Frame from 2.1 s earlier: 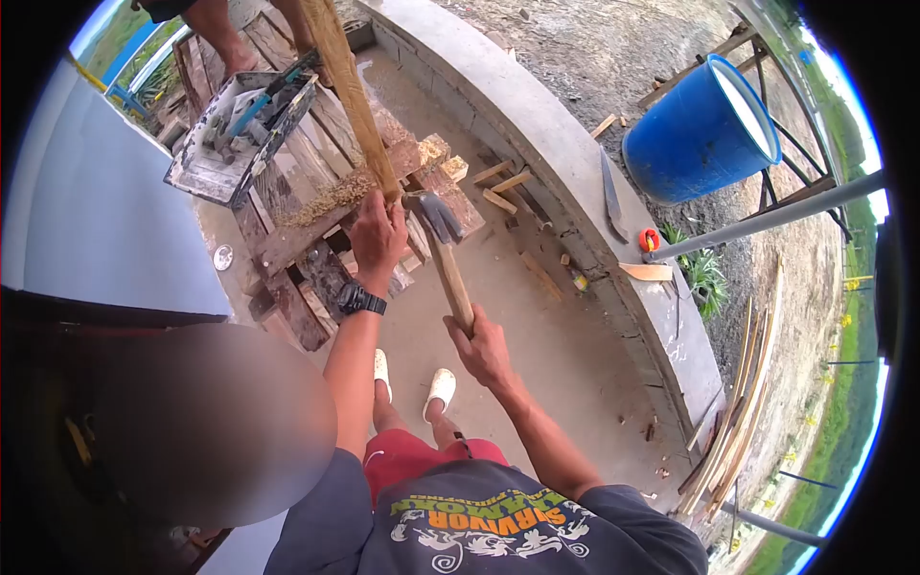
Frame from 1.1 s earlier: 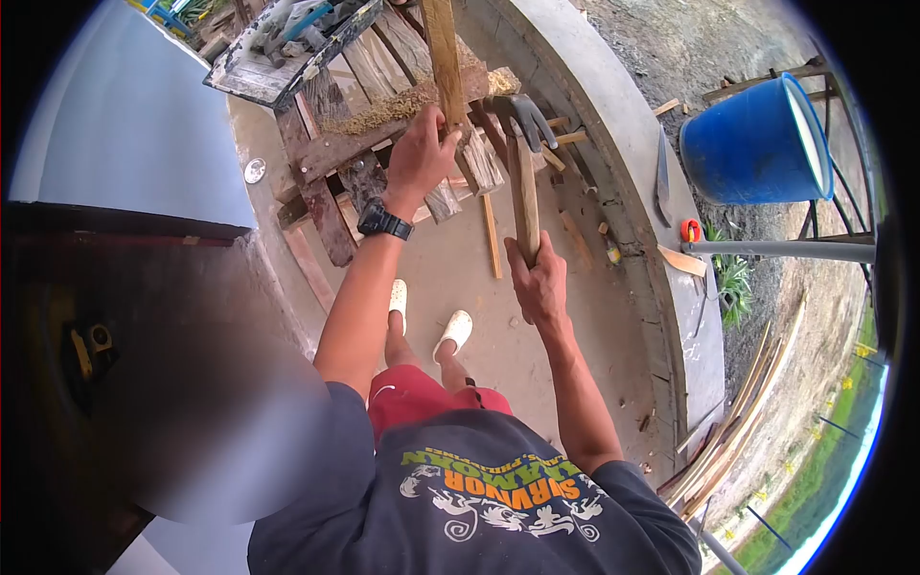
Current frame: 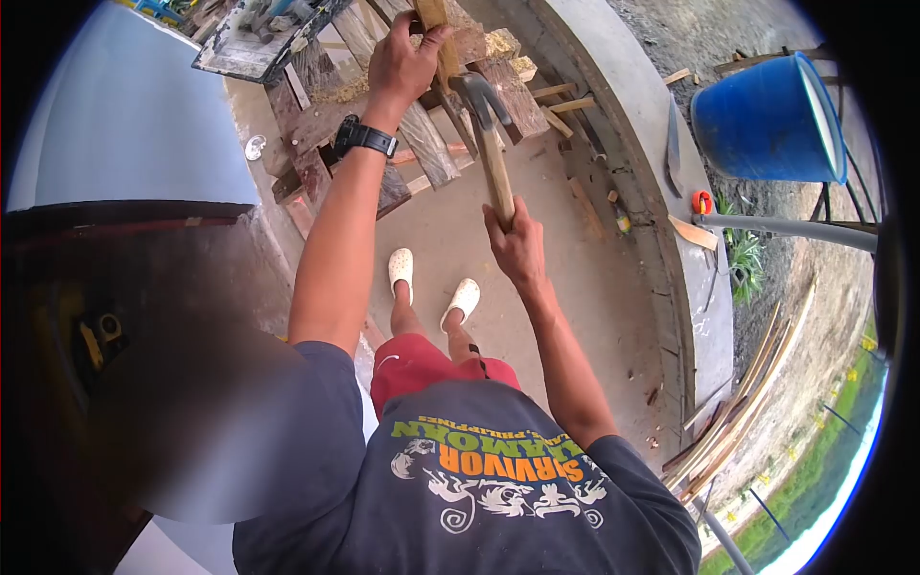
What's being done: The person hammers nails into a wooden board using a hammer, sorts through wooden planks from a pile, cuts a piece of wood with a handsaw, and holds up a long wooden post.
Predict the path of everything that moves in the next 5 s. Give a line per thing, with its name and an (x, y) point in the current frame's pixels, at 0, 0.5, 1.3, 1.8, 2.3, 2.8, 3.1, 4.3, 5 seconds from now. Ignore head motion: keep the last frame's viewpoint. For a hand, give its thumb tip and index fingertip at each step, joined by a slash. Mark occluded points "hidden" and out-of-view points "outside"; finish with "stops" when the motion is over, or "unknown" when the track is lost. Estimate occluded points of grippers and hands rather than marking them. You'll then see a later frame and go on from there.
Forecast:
claw hammer with wooden handle: (490, 148) (494, 129) (495, 138) (516, 190) (545, 304) (546, 287) (536, 283) (534, 259) (524, 221)
left hand: (451, 26)/(422, 16) (452, 30)/(427, 19) (452, 32)/(425, 21) (433, 39)/(407, 27) (367, 144)/(371, 132) (392, 115)/(390, 99) (421, 109)/(417, 101) (458, 89)/(461, 83) (455, 89)/(450, 83)
right hand: (490, 208)/(507, 213) (488, 208)/(504, 214) (482, 214)/(499, 220) (504, 256)/(518, 254) (533, 351)/(545, 353) (536, 340)/(548, 342) (528, 338)/(541, 337) (516, 316)/(524, 319) (508, 287)/(517, 288)

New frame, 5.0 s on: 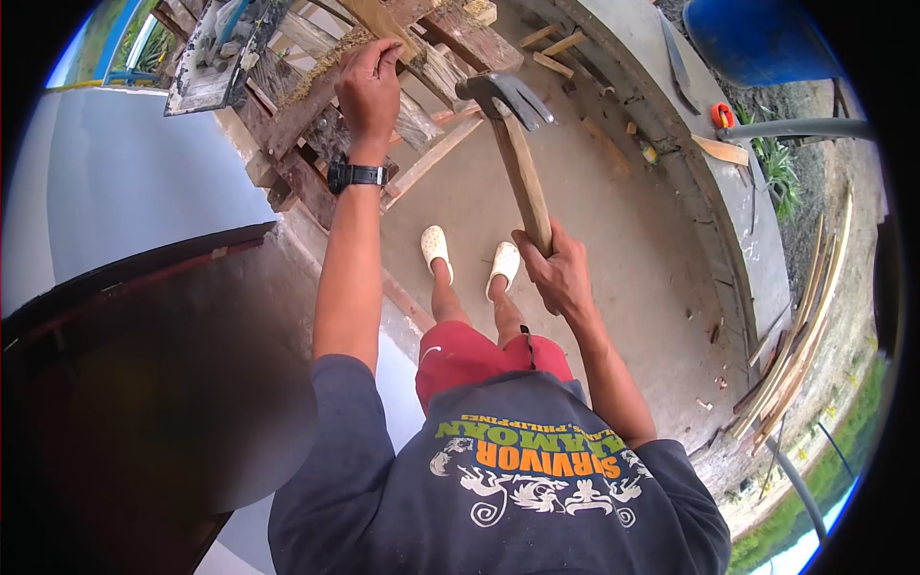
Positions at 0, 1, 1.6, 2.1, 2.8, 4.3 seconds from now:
claw hammer with wooden handle: (519, 161) (488, 123) (467, 108) (489, 110) (461, 101) (485, 86)
left hand: (400, 47)/(394, 43) (402, 51)/(399, 44) (406, 52)/(402, 44) (401, 59)/(401, 51) (401, 57)/(399, 51) (376, 1)/outside
right hand: (518, 237)/(531, 237) (494, 206)/(512, 205) (474, 179)/(494, 177) (487, 182)/(505, 181) (480, 174)/(500, 173) (488, 166)/(504, 163)

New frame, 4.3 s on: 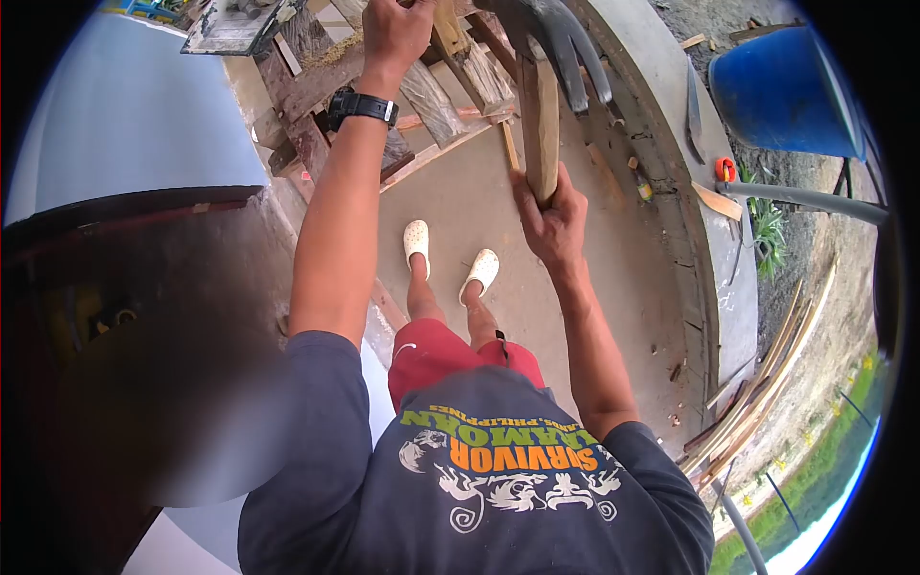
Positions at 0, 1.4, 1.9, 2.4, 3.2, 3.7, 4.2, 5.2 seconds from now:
claw hammer with wooden handle: (540, 101) (510, 107) (514, 111) (530, 132) (436, 118) (428, 78) stops
left hand: outside outside outside outside (369, 318)/(365, 312) (371, 269)/(372, 263) (341, 255)/(338, 218) (455, 288)/(449, 267)
right hand: (512, 176)/(527, 176) (510, 162)/(525, 169) (513, 182)/(527, 187) (522, 198)/(535, 206) (489, 153)/(495, 120) (282, 317)/(266, 238) (233, 421)/(158, 382) (451, 362)/(422, 312)

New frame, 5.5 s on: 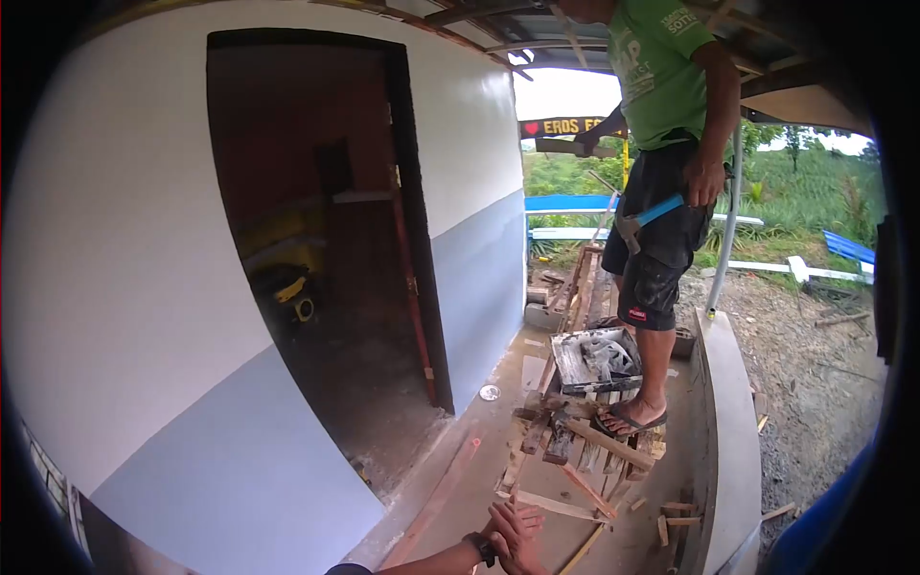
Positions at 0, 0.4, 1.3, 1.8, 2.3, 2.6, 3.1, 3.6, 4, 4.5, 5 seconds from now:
left hand: (522, 523)/(533, 513) (364, 523)/(368, 503) (109, 454)/(97, 457) (99, 411)/(90, 418) (106, 395)/(97, 400) (109, 393)/(100, 394) (116, 384)/(111, 377) (86, 318)/(82, 293) (74, 299)/(69, 274) (79, 288)/(69, 267) (79, 285)/(68, 265)
right hand: (496, 532)/(506, 505) outside/(513, 574) outside outside outside outside outside unknown

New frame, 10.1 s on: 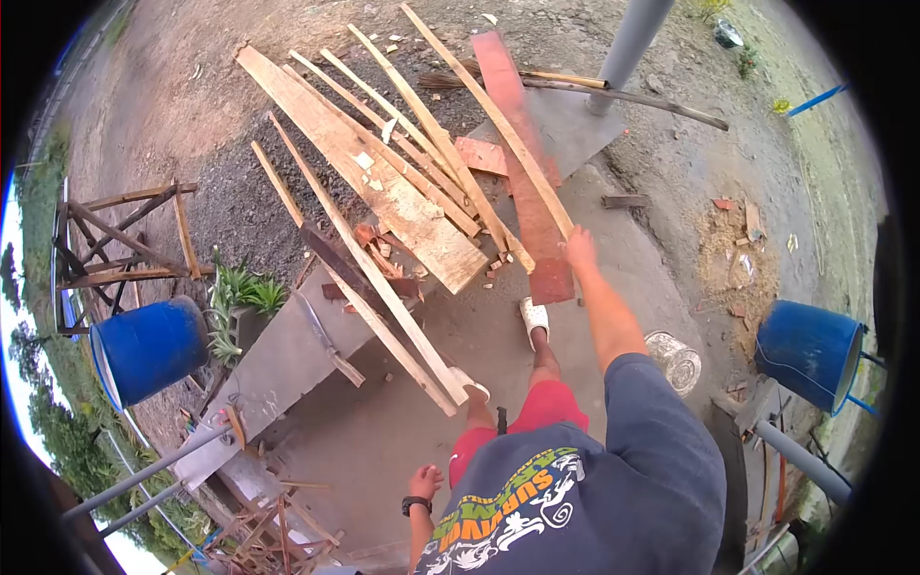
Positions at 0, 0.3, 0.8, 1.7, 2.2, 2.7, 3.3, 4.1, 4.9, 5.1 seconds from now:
long narrow pale wooden strip: (496, 115) (487, 119) (472, 105) (460, 109) (466, 118) (461, 110) (463, 125) (473, 167) (479, 254) (460, 295)
left hand: (429, 463)/(429, 462) (452, 463)/(452, 463) (462, 444)/(462, 441) (457, 436)/(457, 434) (460, 436)/(461, 433) (465, 437)/(465, 435) (462, 389)/(462, 381) (515, 324)/(507, 324) (477, 508)/(453, 498) (458, 550)/(437, 543)
right hand: (562, 243)/(577, 230) (550, 242)/(550, 245) (536, 218)/(519, 228) (509, 235)/(502, 241) (516, 243)/(531, 240) (513, 232)/(504, 240) (517, 270)/(498, 278) (545, 354)/(521, 363) (454, 229)/(458, 250) (428, 302)/(436, 314)

